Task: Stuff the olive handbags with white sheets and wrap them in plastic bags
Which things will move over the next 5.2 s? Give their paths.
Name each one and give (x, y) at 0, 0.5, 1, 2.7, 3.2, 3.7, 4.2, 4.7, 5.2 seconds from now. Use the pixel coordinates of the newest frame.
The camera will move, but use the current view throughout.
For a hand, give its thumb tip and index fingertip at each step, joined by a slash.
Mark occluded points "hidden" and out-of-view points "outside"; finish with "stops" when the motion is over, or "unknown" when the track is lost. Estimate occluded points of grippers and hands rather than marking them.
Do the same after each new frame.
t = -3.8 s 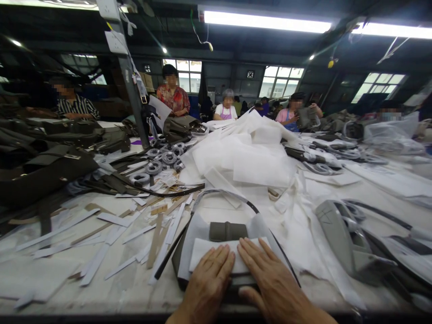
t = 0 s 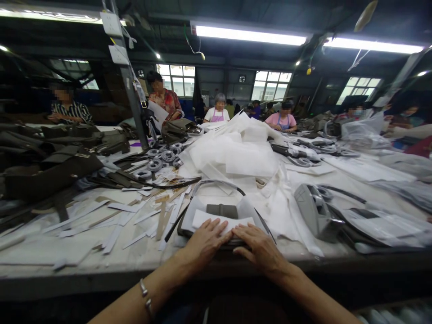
translucent white strip: hidden hidden hidden (273, 208) (282, 208) (268, 198) (219, 213) (211, 212) (208, 211)
left hand: (220, 240)/(233, 232) (224, 248)/(231, 234) (220, 237)/(229, 223) unknown
right hand: (239, 246)/(230, 231) (247, 245)/(231, 236) (238, 235)/(229, 224) (260, 185)/(261, 182) (279, 201)/(278, 202) (281, 190)/(282, 197) (231, 203)/(229, 204) (231, 219)/(229, 216) (219, 215)/(217, 220)

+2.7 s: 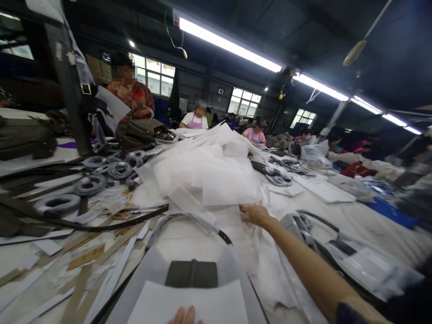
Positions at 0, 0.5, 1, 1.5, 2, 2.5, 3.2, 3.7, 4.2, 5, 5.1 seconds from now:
folded white foam pad: hidden hidden (186, 316) (191, 323) outside (190, 321) outside outside outside (191, 319) (190, 319)
translucent white strip: (260, 248) (270, 248) (262, 246) (194, 305) (178, 291) (173, 281) (186, 265) (190, 304) (182, 268) outside outside
right hand: (244, 216)/(245, 210) (268, 241)/(267, 240) (282, 240)/(281, 247) (225, 321)/(220, 318) outside/(213, 318) (192, 295)/(188, 304) (210, 287)/(206, 287) outside (191, 273)/(190, 277) unknown

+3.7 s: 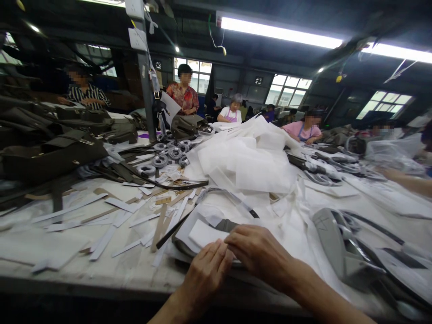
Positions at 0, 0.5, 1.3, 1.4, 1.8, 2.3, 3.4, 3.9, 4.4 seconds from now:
olive handbag with white liner: (226, 245) (226, 245) (226, 245) (226, 245) (226, 245) (226, 245) (214, 236) (209, 232) (213, 229)
folded white foam pad: (226, 245) (224, 242) (227, 241) (226, 240) (223, 242) (225, 241) (210, 226) (202, 226) (213, 224)
long white foam roll: hidden hidden hidden hidden hidden hidden (228, 267) (230, 258) (232, 251)
translucent white strip: (226, 236) (219, 219) (237, 259) (239, 261) (231, 252) (240, 241) (220, 235) (218, 231) (225, 249)
left hand: (225, 264)/(233, 251) (220, 263)/(232, 247) (227, 266)/(240, 253) (228, 266)/(238, 253) (224, 262)/(233, 256) (224, 263)/(233, 253) (193, 245)/(213, 239) (183, 245)/(202, 237) (204, 243)/(225, 233)
right hand: (232, 247)/(229, 252) (226, 220)/(226, 224) unknown

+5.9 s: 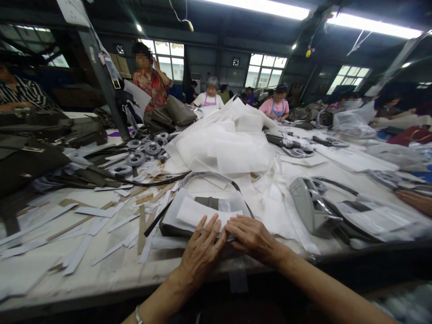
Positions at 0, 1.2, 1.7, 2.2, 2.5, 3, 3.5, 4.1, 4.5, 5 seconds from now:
translucent white strip: (234, 225) (230, 229) (229, 221) (225, 217) (227, 218) stops
left hand: (221, 242)/(227, 229) (226, 235)/(231, 232) (227, 237)/(233, 234) (220, 243)/(230, 239) (227, 247)/(234, 235) (228, 244)/(233, 231) (230, 244)/(234, 233) (229, 242)/(234, 233) (229, 243)/(234, 233) (226, 244)/(233, 232)
right hand: (231, 240)/(225, 231) (246, 274)/(235, 281) (239, 239)/(229, 243) (230, 227)/(231, 235) (231, 225)/(232, 232) (230, 223)/(233, 226) (333, 202)/(333, 202) (323, 201)/(324, 209) (340, 226)/(345, 236) (240, 229)/(241, 235)

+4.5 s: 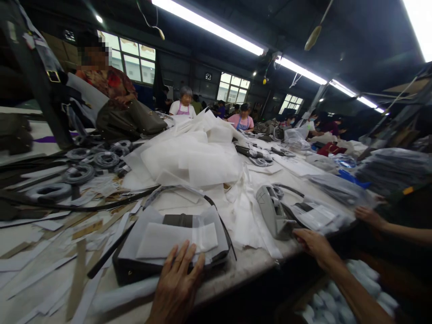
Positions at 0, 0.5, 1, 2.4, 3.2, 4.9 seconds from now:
olive handbag with white liner: (173, 241) (173, 241) (173, 241) (174, 245) (184, 243) hidden
folded white foam pad: (178, 240) (178, 240) (178, 240) (170, 247) (189, 239) hidden
long white foam roll: (149, 287) (149, 287) (149, 287) (165, 276) hidden hidden
translucent white strip: (200, 236) (203, 236) (199, 242) (200, 233) (209, 228) hidden
left hand: (200, 270)/(206, 257) (197, 273)/(205, 256) (199, 272)/(204, 256) (139, 269)/(149, 253) (155, 272)/(168, 254) unknown
right hand: (296, 230)/(300, 238) (212, 252)/(213, 259) (199, 245)/(198, 235) (190, 248)/(185, 234) (187, 261)/(167, 248) (263, 230)/(260, 231)

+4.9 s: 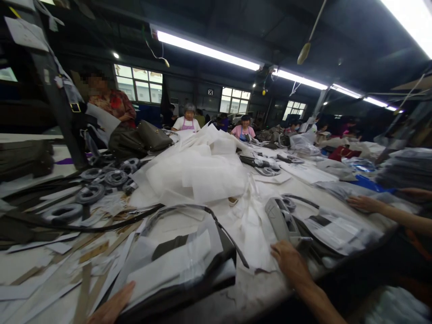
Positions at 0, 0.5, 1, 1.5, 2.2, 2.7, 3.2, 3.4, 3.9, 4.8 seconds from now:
olive handbag with white liner: hidden (166, 259) (169, 246) (162, 236) (179, 249) (194, 284) (201, 277) stops
folded white foam pad: hidden (157, 256) (151, 245) (135, 238) (157, 250) (190, 284) (196, 281) stops
long white foam roll: hidden (178, 268) (170, 249) (158, 238) (180, 260) hidden hidden hidden hidden hidden
translucent white strip: hidden (184, 236) (180, 224) (164, 224) (188, 233) (222, 270) (226, 264) stops
translucent white strip: (269, 248) (279, 260) outside (159, 322) outside (186, 212) (174, 219) (169, 226) (165, 282) (177, 319)
right hand: (274, 248)/(271, 250) (271, 236)/(272, 239) (151, 310)/(143, 303) (175, 293)/(158, 295) (212, 220)/(213, 218) (212, 221)/(211, 219) (184, 213)/(178, 215) (174, 218)/(172, 224) outside outside

